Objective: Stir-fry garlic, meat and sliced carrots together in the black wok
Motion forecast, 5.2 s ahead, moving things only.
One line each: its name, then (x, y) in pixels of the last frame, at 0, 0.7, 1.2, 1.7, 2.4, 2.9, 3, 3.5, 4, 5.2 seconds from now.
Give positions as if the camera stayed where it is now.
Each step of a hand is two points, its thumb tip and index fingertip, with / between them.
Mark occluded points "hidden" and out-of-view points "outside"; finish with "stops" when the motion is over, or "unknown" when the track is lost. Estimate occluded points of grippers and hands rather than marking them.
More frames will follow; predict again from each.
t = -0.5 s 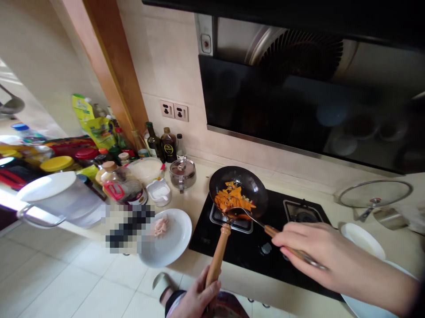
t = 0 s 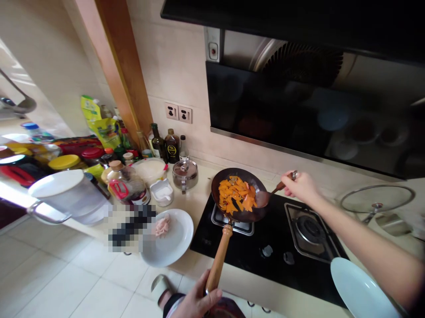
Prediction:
black wok with wooden handle: (239, 195) (241, 195) (242, 196) (245, 196) (252, 199) (256, 201) (256, 201) (254, 203) (250, 199) (238, 194)
metal spatula with wooden handle: (276, 189) (266, 191) (250, 222) (248, 224) (248, 224) (248, 224) (248, 224) (248, 224) (250, 227) (265, 195)
sliced carrots with garlic and meat: (236, 195) (231, 194) (235, 201) (242, 202) (250, 207) (253, 210) (254, 210) (252, 211) (247, 207) (232, 192)
left hand: (218, 286)/(215, 269) (222, 291)/(223, 269) (222, 287)/(219, 274) (224, 288)/(216, 275) (224, 293)/(217, 276) (229, 298)/(221, 287) (229, 300)/(222, 285) (224, 297)/(218, 278) (223, 290)/(218, 280) (215, 288)/(216, 281)
right hand: (282, 178)/(279, 181) (276, 190)/(273, 190) (263, 244)/(251, 234) (263, 249)/(269, 246) (263, 250)/(265, 246) (264, 249)/(266, 247) (263, 249)/(267, 247) (264, 249)/(267, 247) (263, 254)/(259, 237) (279, 194)/(275, 195)

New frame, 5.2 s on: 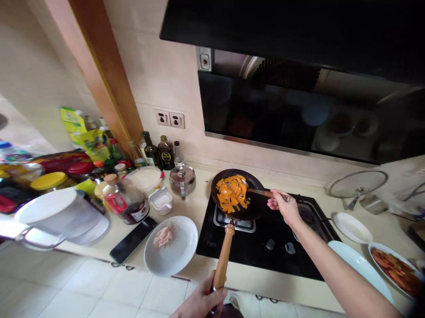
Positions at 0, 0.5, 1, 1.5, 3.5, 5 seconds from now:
metal spatula with wooden handle: (263, 193) (252, 214) (259, 216) (263, 191) (268, 203) (265, 217)
sliced carrots with garlic and meat: (232, 193) (235, 203) (241, 204) (235, 196) stops
left hand: (227, 288)/(227, 281) (226, 286)/(225, 277) (228, 285)/(225, 278) (226, 290)/(219, 273) (226, 286)/(221, 276) unknown
right hand: (276, 190)/(272, 191) (264, 227)/(256, 227) (275, 225)/(268, 225) (271, 188)/(267, 189) (283, 214)/(278, 215) (281, 219)/(276, 219)

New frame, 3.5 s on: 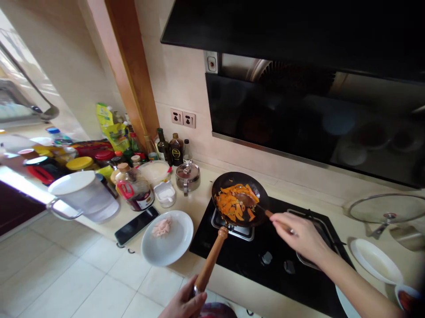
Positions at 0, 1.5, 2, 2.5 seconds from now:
metal spatula with wooden handle: (266, 212) (262, 227) (266, 221) (278, 224)
right hand: (280, 227)/(275, 227) (279, 232)/(274, 232) (283, 225)/(280, 224) (295, 230)/(291, 230)

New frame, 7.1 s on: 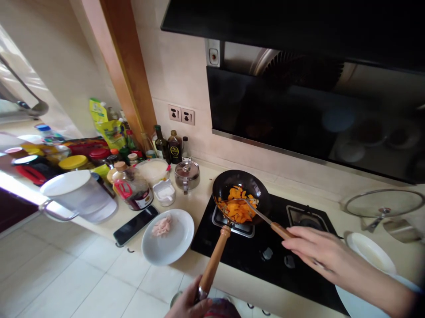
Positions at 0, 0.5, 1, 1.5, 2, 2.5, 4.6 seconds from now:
metal spatula with wooden handle: (271, 223) (272, 196) (264, 188) (265, 182) (260, 193) (250, 212) (262, 222)
sliced carrots with garlic and meat: (238, 206) (236, 198) (232, 198) (232, 193) (232, 193) (232, 199) (236, 204)
right hand: (298, 255)/(286, 249) (282, 199)/(278, 198) (270, 186)/(267, 186) (267, 174)/(265, 178) (268, 190)/(265, 191) (265, 232)/(258, 233) (282, 247)/(271, 248)

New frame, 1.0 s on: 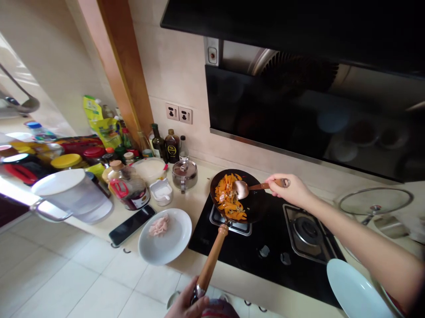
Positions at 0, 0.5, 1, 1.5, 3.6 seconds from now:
metal spatula with wooden handle: (262, 186) (262, 181) (258, 191) (248, 210) (259, 219)
right hand: (267, 184)/(264, 184) (264, 173)/(262, 176) (265, 188)/(263, 189) (262, 229)/(255, 230) (279, 243)/(268, 244)

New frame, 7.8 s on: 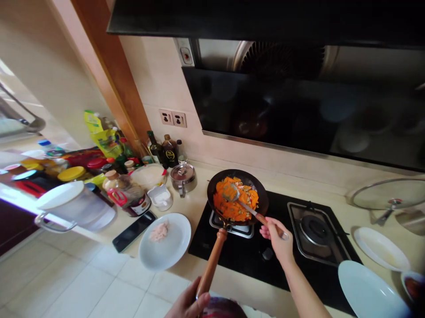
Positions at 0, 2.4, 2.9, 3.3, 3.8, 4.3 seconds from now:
metal spatula with wooden handle: (255, 214) (269, 233) (260, 239) stops
left hand: (210, 295)/(211, 282) (201, 309)/(205, 281) (198, 311)/(204, 285) (198, 310)/(205, 287) (197, 312)/(204, 291) (203, 313)/(206, 289)
right hand: (275, 224)/(272, 223) (267, 267)/(267, 260) (260, 267)/(259, 261) stops

